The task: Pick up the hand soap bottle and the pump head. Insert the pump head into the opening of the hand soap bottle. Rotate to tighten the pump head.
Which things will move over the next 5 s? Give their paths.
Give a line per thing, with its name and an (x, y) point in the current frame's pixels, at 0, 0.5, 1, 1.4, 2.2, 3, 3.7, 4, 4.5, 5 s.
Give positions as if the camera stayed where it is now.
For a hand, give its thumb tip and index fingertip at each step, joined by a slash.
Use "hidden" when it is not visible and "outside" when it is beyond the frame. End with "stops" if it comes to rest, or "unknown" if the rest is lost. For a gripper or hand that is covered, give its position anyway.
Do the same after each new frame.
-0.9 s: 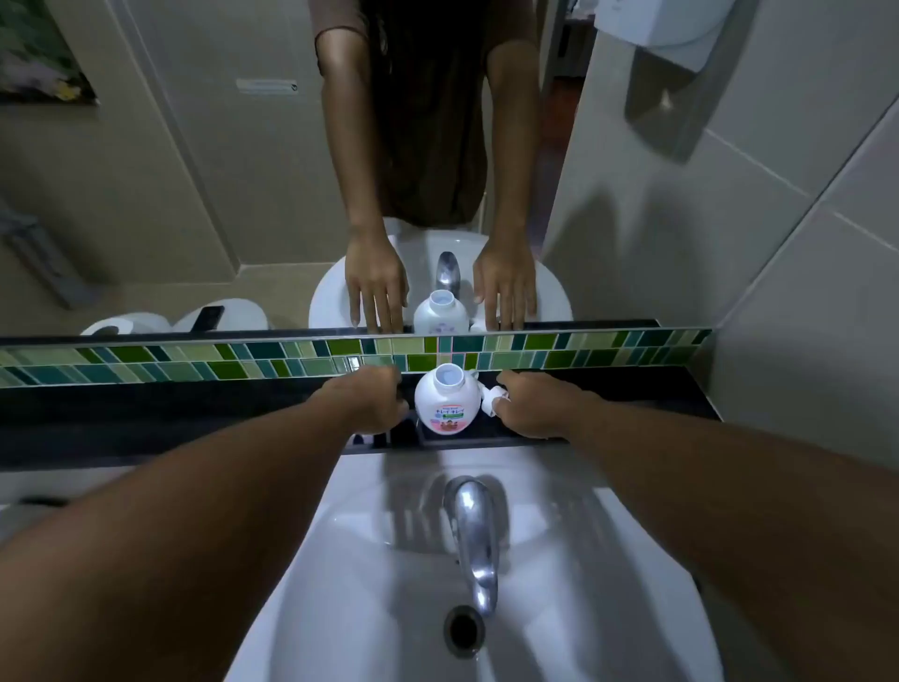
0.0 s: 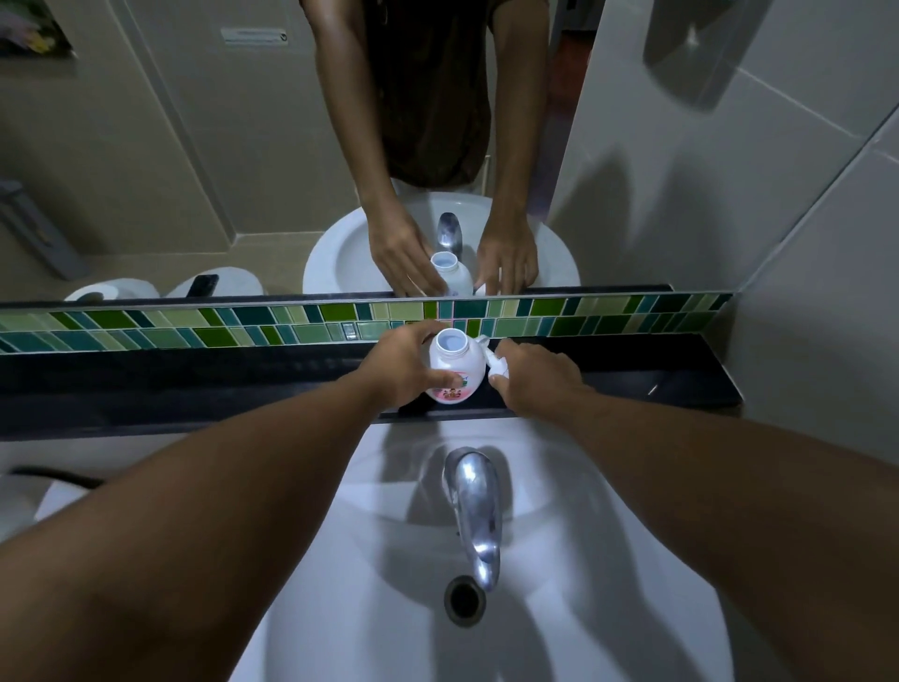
white pump head: (494, 363) (504, 312) (493, 273) (451, 253) (452, 327) stops
right hand: (494, 372)/(503, 360) (507, 342)/(520, 318) (492, 300)/(510, 279) (444, 292)/(474, 270) (440, 360)/(474, 347) (444, 358)/(482, 316) (418, 354)/(463, 339) (413, 358)/(483, 331) (455, 343)/(448, 299) (421, 342)/(471, 343)

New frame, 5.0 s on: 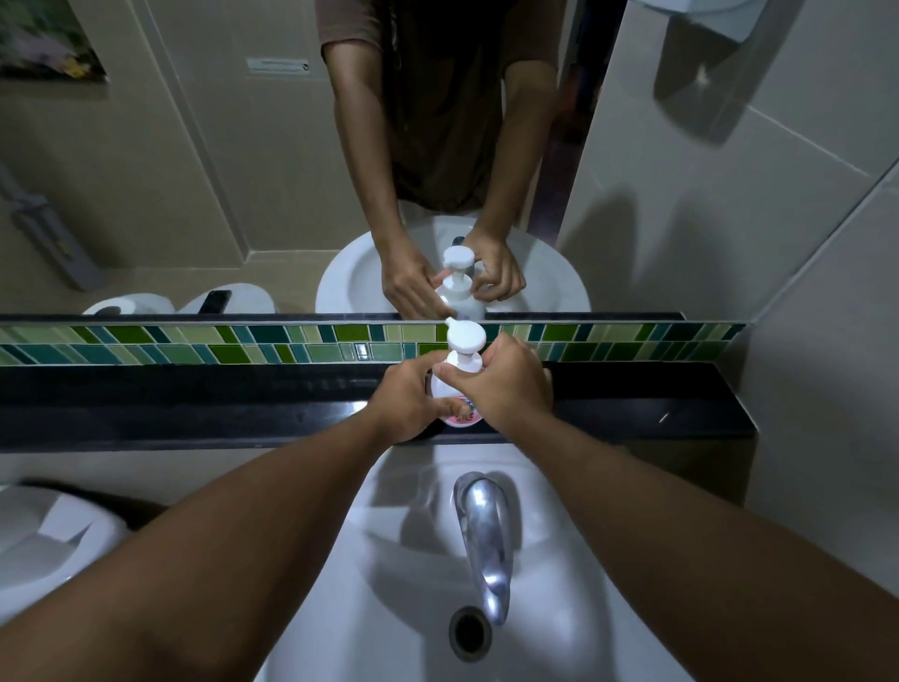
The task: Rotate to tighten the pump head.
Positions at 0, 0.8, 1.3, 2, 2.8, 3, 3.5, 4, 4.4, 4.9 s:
right hand: (434, 365)/(483, 367) (457, 376)/(458, 355) (433, 356)/(484, 365) (461, 382)/(457, 350) (435, 370)/(477, 359) (450, 381)/(465, 351) (452, 377)/(469, 353) (467, 358)/(462, 322) (447, 355)/(462, 317) (460, 352)/(457, 319)

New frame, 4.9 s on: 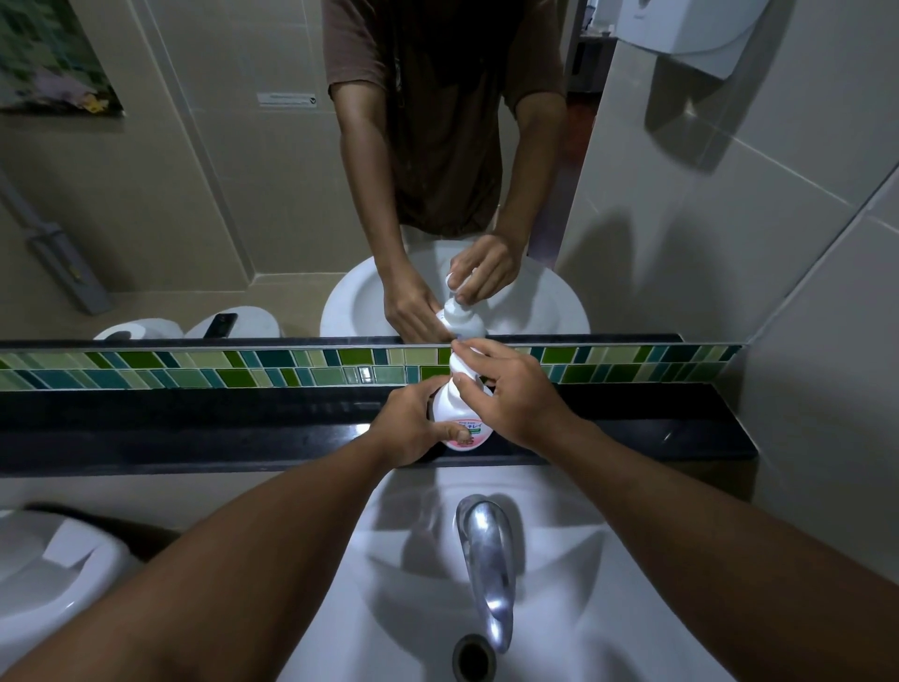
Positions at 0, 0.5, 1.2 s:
right hand: (461, 376)/(458, 344) (460, 376)/(456, 345) (475, 422)/(493, 378)

